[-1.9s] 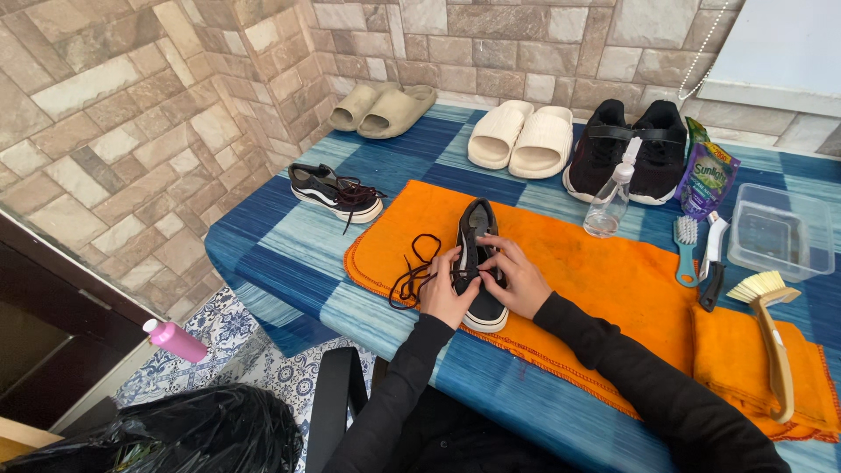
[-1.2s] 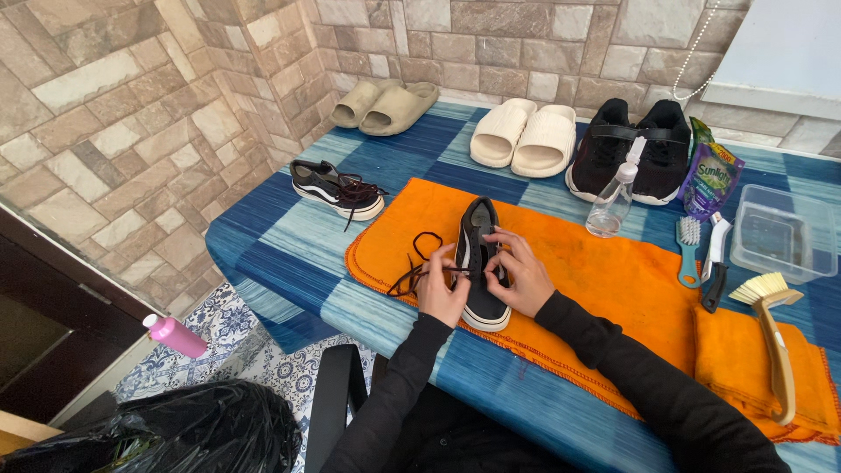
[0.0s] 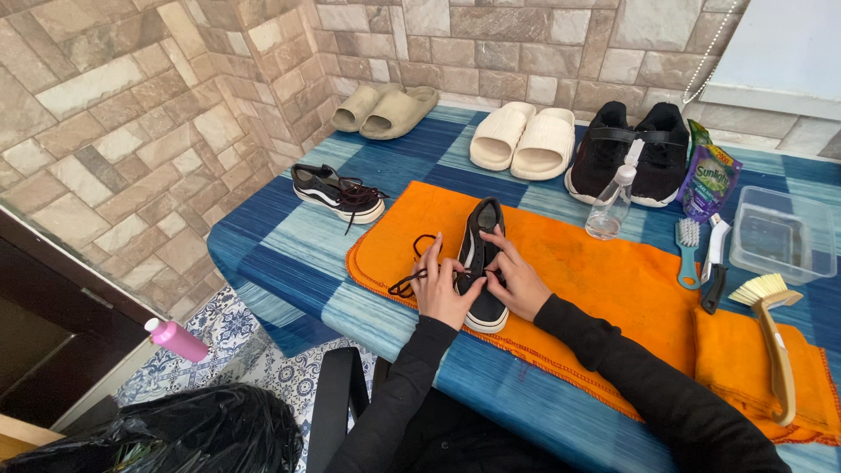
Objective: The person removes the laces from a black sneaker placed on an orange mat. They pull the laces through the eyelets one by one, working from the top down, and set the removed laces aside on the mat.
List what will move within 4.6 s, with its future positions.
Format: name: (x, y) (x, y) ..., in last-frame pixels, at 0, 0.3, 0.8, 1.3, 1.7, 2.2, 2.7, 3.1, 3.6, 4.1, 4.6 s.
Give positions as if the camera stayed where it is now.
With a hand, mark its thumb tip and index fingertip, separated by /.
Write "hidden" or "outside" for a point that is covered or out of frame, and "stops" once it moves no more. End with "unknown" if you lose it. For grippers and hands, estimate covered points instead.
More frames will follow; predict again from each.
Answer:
right hand: (485, 275)/(487, 271) (495, 276)/(500, 275) (486, 278)/(486, 269) (499, 273)/(504, 272) (487, 279)/(488, 270) (487, 273)/(484, 270) (510, 257)/(504, 258) (495, 272)/(489, 264) (489, 272)/(486, 268) (504, 253)/(506, 250) (499, 268)/(497, 262)

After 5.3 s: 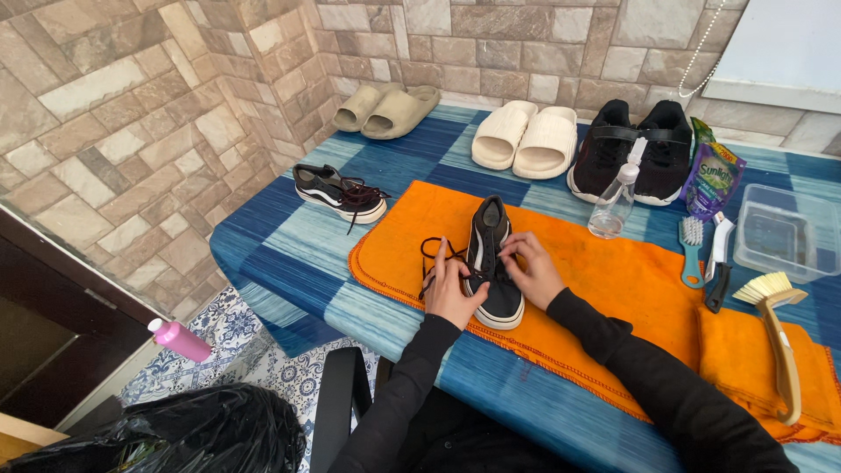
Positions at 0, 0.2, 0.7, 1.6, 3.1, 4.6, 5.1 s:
dark shoelace: (430, 269) (431, 269) (436, 264) (484, 274) (477, 270) stops
left hand: (486, 285)/(466, 277) (486, 286)/(464, 281) (487, 285)/(472, 255) (487, 285)/(462, 246) (486, 285)/(480, 267) (485, 285)/(459, 242) (487, 285)/(453, 240)
right hand: (502, 261)/(501, 258) (526, 240)/(522, 239) (501, 267)/(502, 255) (529, 241)/(525, 235) (503, 264)/(505, 262) (497, 270)/(498, 268) (522, 255)/(516, 239)

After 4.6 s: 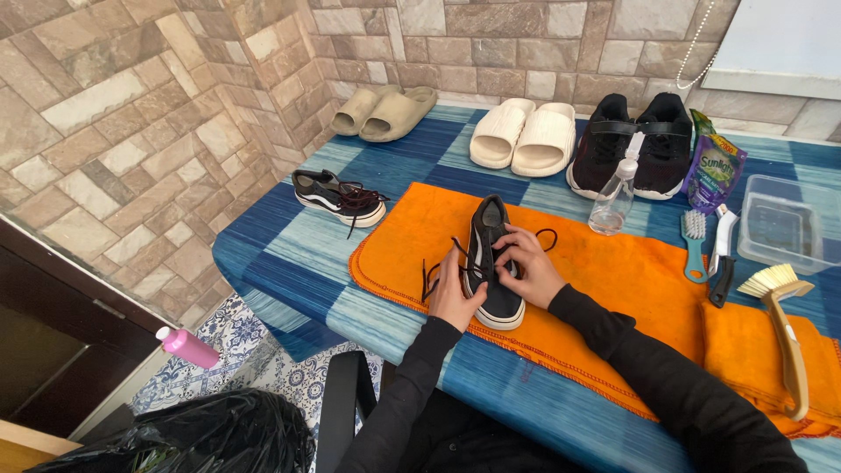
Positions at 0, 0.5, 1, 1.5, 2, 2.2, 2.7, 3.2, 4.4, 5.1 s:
dark shoelace: (476, 271) (477, 271) (477, 271) (477, 274) (481, 274) (481, 274) (513, 280) (539, 243) (446, 270) (470, 272)
left hand: (485, 285)/(458, 243) (486, 285)/(451, 241) (485, 285)/(446, 239) (486, 286)/(469, 250) (487, 287)/(474, 271) (486, 286)/(473, 272) (478, 279)/(472, 281) (474, 273)/(469, 278) (419, 261)/(423, 269) (484, 269)/(477, 260)
right hand: (496, 270)/(497, 268) (521, 255)/(514, 239) (499, 269)/(502, 268) (512, 255)/(513, 248) (501, 264)/(505, 263) (507, 255)/(506, 255) (541, 242)/(545, 243) (509, 289)/(497, 263) (521, 294)/(500, 274) (521, 296)/(500, 271)

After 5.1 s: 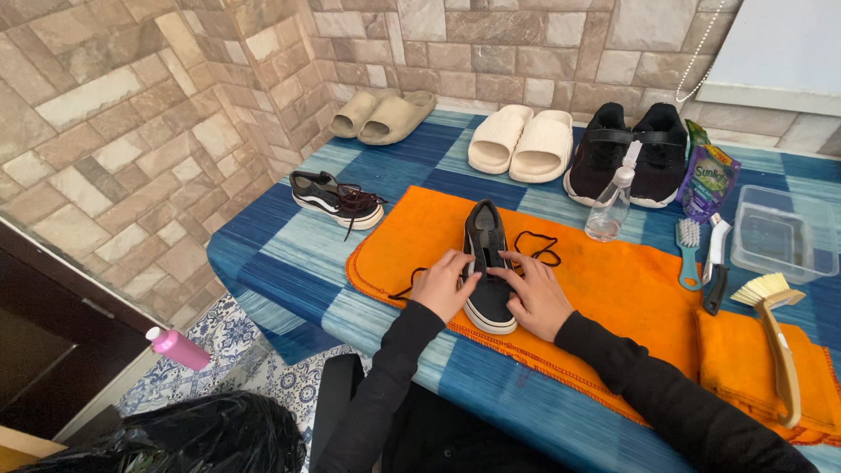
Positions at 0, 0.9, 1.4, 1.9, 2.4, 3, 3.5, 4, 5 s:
dark shoelace: (463, 275) (430, 273) (402, 270) (394, 286) (393, 286) (408, 279) (393, 285) stops
left hand: (476, 272)/(470, 262) (432, 269)/(424, 279) (376, 255)/(379, 265) (484, 280)/(472, 273) (465, 269)/(459, 286) (381, 253)/(388, 255) (481, 279)/(466, 280) (452, 270)/(449, 285) (478, 280)/(464, 285)

